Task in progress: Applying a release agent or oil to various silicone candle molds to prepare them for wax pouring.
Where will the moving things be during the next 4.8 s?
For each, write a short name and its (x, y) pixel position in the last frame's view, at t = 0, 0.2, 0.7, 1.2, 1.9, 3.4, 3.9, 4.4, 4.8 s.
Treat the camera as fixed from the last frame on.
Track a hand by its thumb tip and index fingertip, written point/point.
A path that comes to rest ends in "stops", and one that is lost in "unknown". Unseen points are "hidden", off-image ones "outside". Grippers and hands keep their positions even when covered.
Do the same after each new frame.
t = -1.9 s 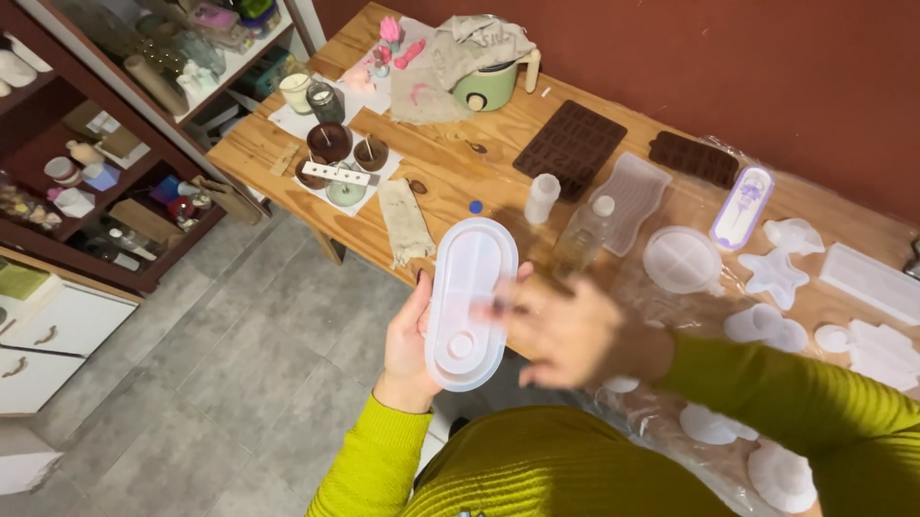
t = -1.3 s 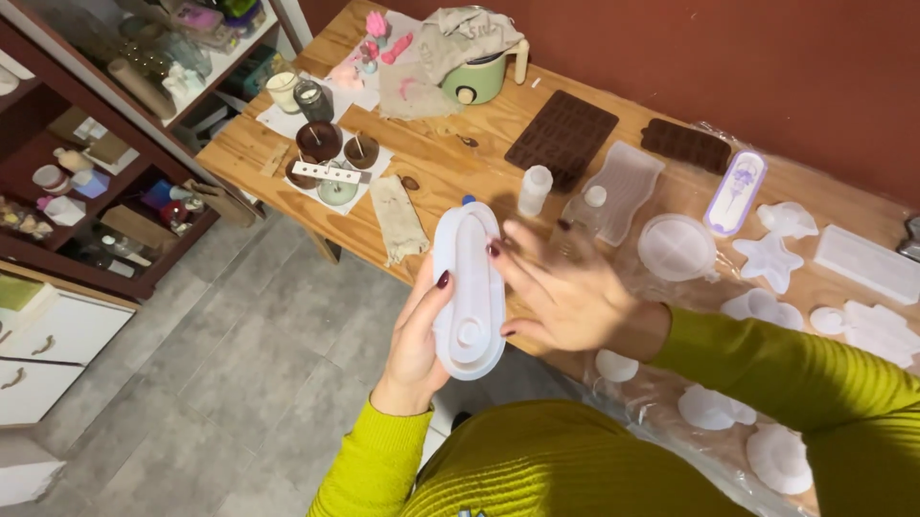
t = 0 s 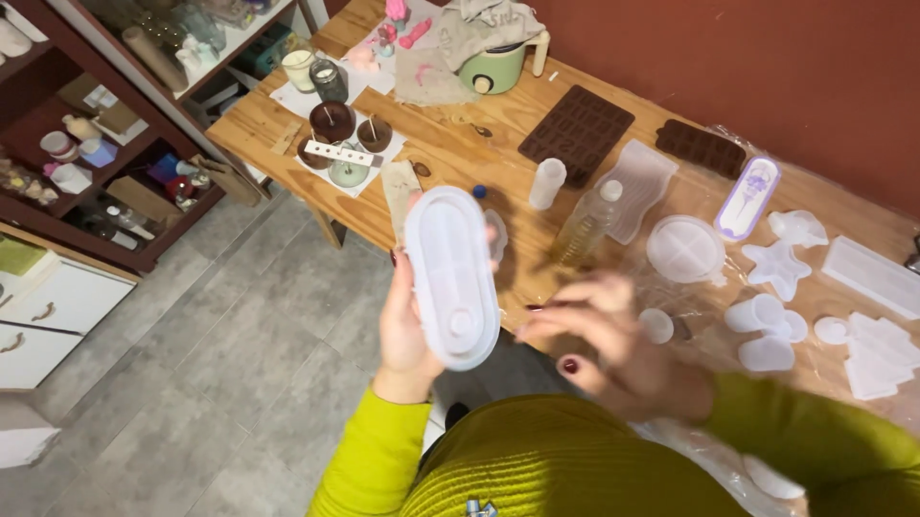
oval translucent silicone tray mold: (451, 277) (484, 318) (473, 325) (498, 301) (487, 299) (497, 317) (525, 268) stops
tall fluted white silicone mold: (546, 184) (546, 184) (546, 184) (546, 184) (546, 184) (546, 184) (546, 184) (553, 182) (538, 200)
left hand: (385, 252)/(404, 194) (402, 238)/(495, 216) (448, 298)/(496, 233) (448, 273)/(495, 249) (439, 270)/(489, 254) (466, 306)/(492, 300) (492, 283)/(497, 268) (555, 202)/(540, 158) (537, 217)/(536, 184)
right hand: (565, 354)/(538, 311) (548, 393)/(514, 356) (553, 330)/(518, 255) (504, 359)/(506, 256) (517, 379)/(502, 287) (519, 362)/(506, 362) (523, 317)/(514, 313) (585, 359)/(580, 346) (584, 347)/(577, 329)

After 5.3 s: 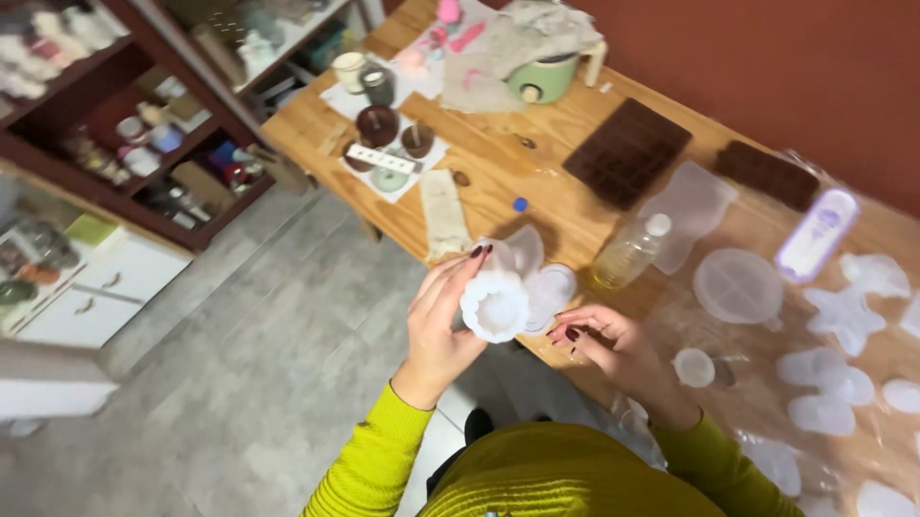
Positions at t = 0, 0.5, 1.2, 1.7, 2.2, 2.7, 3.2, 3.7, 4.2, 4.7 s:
tall fluted white silicone mold: (493, 299) (475, 322) (498, 292) (514, 356) (511, 355) (504, 348) (504, 344) (497, 337) (496, 330) (508, 300)
left hand: (500, 304)/(477, 254) (463, 352)/(482, 340) (482, 325)/(471, 320) (486, 362)/(488, 342) (475, 349)/(486, 340) (473, 326)/(491, 318) (474, 316)/(470, 295) (471, 325)/(451, 315) (480, 364)/(468, 298) (491, 326)/(482, 289)
right hand: (577, 338)/(562, 322) (502, 347)/(508, 312) (530, 326)/(526, 304) (546, 341)/(524, 328) (538, 336)/(510, 324) (528, 322)/(505, 306) (530, 311)/(510, 292) (529, 318)/(519, 291) (528, 316)/(513, 260) (521, 304)/(540, 259)

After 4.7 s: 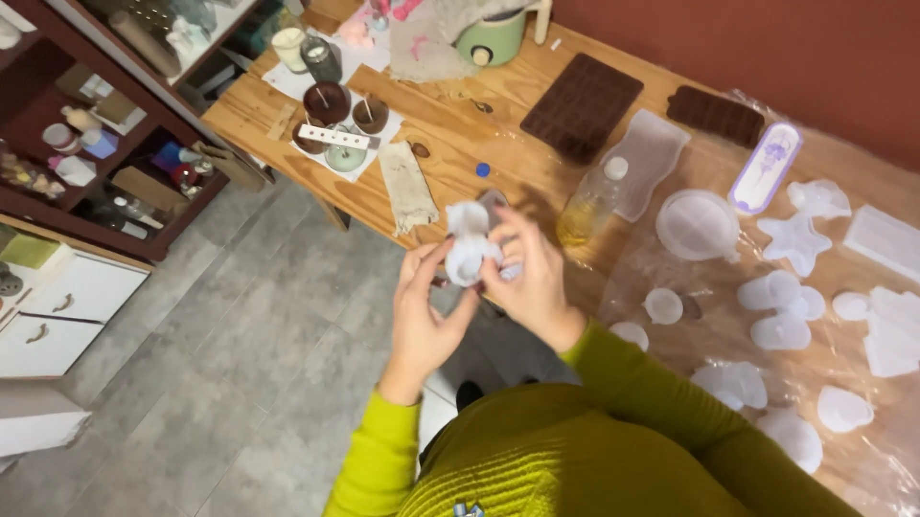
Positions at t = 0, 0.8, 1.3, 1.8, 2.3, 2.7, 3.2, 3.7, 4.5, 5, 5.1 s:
tall fluted white silicone mold: (471, 251) (477, 296) (474, 366) (458, 323) (445, 334) (453, 332) (464, 327) (467, 326) (453, 307) (419, 286) (413, 270)
clear plastic bottle of yellow oil: (589, 205) (589, 205) (582, 192) (583, 166) (638, 212) (656, 194) (672, 177) (670, 170) (603, 199) (598, 183) (599, 185)
left hand: (458, 280)/(443, 243) (492, 316)/(478, 261) (506, 361)/(475, 325) (486, 344)/(458, 285) (461, 377)/(462, 297) (468, 376)/(469, 293) (476, 372)/(478, 292) (478, 369)/(482, 289) (471, 296)/(448, 267) (447, 279)/(427, 284) (479, 230)/(421, 273)
right hand: (485, 255)/(498, 206) (568, 209)/(633, 167) (568, 193)/(608, 160) (574, 192)/(612, 106) (595, 279)/(482, 223) (573, 246)/(476, 234) (573, 240)/(480, 239) (573, 246)/(478, 239) (580, 231)/(581, 155) (582, 191)/(621, 142) (582, 192)/(618, 146)

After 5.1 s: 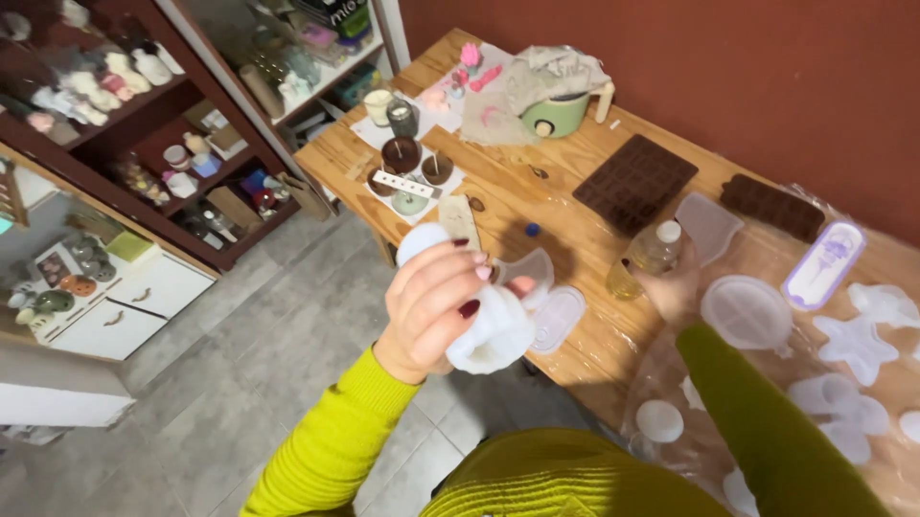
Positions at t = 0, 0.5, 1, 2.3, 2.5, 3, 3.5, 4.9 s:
tall fluted white silicone mold: (469, 304) (495, 280) (529, 328) (532, 367) (549, 365) (531, 327) (516, 345) (557, 356)
left hand: (530, 281)/(477, 308) (527, 255)/(482, 239) (554, 339)/(548, 287) (539, 384)/(546, 338) (549, 377)/(549, 331) (537, 322)/(537, 297) (537, 338)/(511, 311) (565, 390)/(566, 337)
right hand: (629, 265)/(669, 226) (677, 231)/(726, 212) (613, 382)/(563, 341) (604, 407)/(545, 374) (592, 406)/(552, 371) (517, 377)/(496, 279) (548, 380)/(532, 349) (606, 389)/(556, 375)

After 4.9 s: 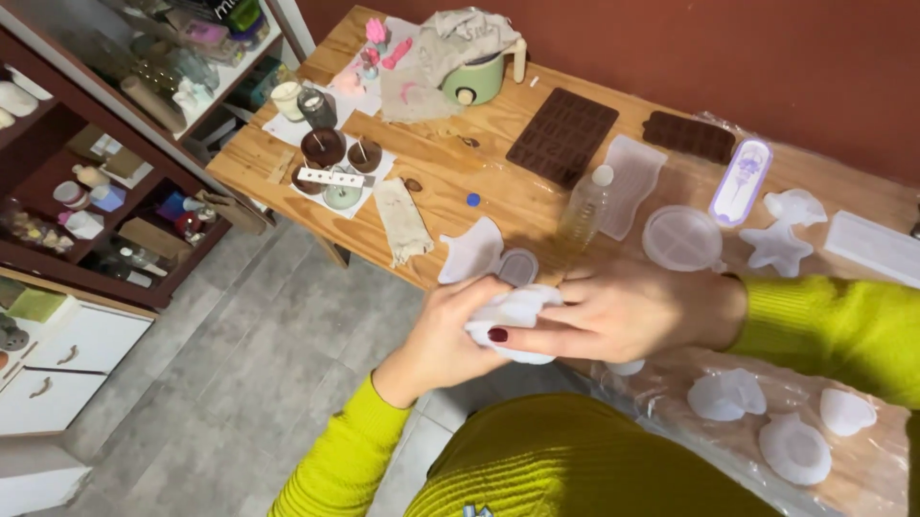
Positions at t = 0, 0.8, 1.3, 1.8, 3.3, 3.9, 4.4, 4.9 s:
tall fluted white silicone mold: (512, 320) (488, 299) (490, 321) (499, 324) (474, 322) (497, 320) (492, 305) (488, 315)
left hand: (527, 352)/(517, 300) (488, 296)/(475, 272) (503, 319)/(492, 289) (509, 350)/(488, 277) (488, 309)/(472, 288) (510, 339)/(506, 302) (500, 321)/(501, 286) (503, 310)/(487, 288)
right hand: (565, 341)/(513, 339) (530, 320)/(513, 288) (521, 343)/(511, 304) (540, 349)/(502, 333) (505, 348)/(488, 332) (493, 375)/(456, 347) (517, 341)/(476, 303) (525, 342)/(507, 312)

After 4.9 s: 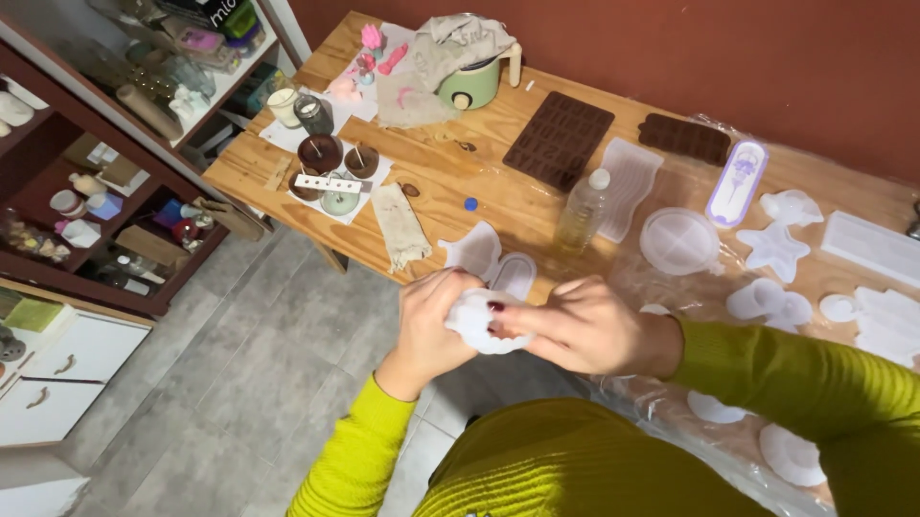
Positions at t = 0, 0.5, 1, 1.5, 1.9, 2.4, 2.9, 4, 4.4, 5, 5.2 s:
tall fluted white silicone mold: (484, 319) (495, 305) (481, 312) (484, 315) (473, 307) (494, 297) (525, 316) (396, 276) (403, 282) (434, 254) (416, 298)
left hand: (500, 314)/(483, 291) (471, 333)/(460, 252) (460, 278)/(483, 281) (453, 272)/(472, 285) (443, 272)/(460, 272) (499, 316)/(417, 254) (537, 339)/(476, 273) (335, 242)/(366, 224) (377, 246)/(383, 223) (407, 282)/(412, 216) (430, 290)/(427, 218)
right hand: (522, 346)/(504, 315) (527, 335)/(514, 322) (492, 384)/(487, 319) (496, 380)/(473, 310) (485, 362)/(459, 280) (541, 317)/(546, 234) (539, 293)/(509, 247) (465, 385)/(464, 358) (456, 393)/(448, 388) (504, 353)/(509, 344) (488, 395)/(489, 386)

